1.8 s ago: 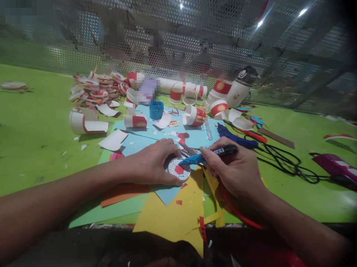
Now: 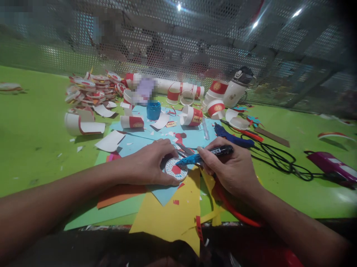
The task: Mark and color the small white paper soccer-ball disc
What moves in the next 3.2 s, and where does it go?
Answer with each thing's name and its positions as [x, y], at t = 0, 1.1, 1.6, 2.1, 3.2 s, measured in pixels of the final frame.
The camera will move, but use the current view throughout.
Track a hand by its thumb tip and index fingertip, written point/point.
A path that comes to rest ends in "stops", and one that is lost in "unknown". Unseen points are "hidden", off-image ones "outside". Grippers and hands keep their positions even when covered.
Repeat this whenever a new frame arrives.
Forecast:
blue and black marker: [205, 156] [204, 156] [205, 157] [255, 127] [165, 84]
right hand: [195, 149]/[206, 160] [198, 150]/[203, 158] [197, 151]/[207, 159] [262, 110]/[260, 126] [163, 73]/[166, 77]

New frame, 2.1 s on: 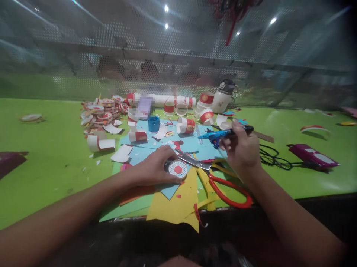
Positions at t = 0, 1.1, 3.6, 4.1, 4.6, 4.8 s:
blue and black marker: [225, 133] [163, 103] [219, 105] [221, 104] stops
small blue container: [153, 124] [153, 124] [214, 113] [215, 112] stops
right hand: [231, 121]/[233, 131] [159, 95]/[162, 97] [214, 106]/[217, 105] unknown

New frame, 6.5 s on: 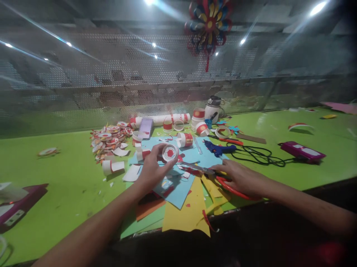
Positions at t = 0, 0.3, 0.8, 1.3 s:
white paper soccer-ball disc: [170, 153] [166, 148] [167, 148] [177, 159]
scissors with red and yellow handles: [206, 172] [215, 151] [192, 136] [192, 142]
left hand: [175, 158]/[169, 146] [172, 153]/[165, 143] [173, 157]/[169, 141] [179, 170]/[180, 146]
right hand: [219, 178]/[211, 170] [218, 168]/[209, 158] [185, 146]/[186, 145] [184, 160]/[183, 147]

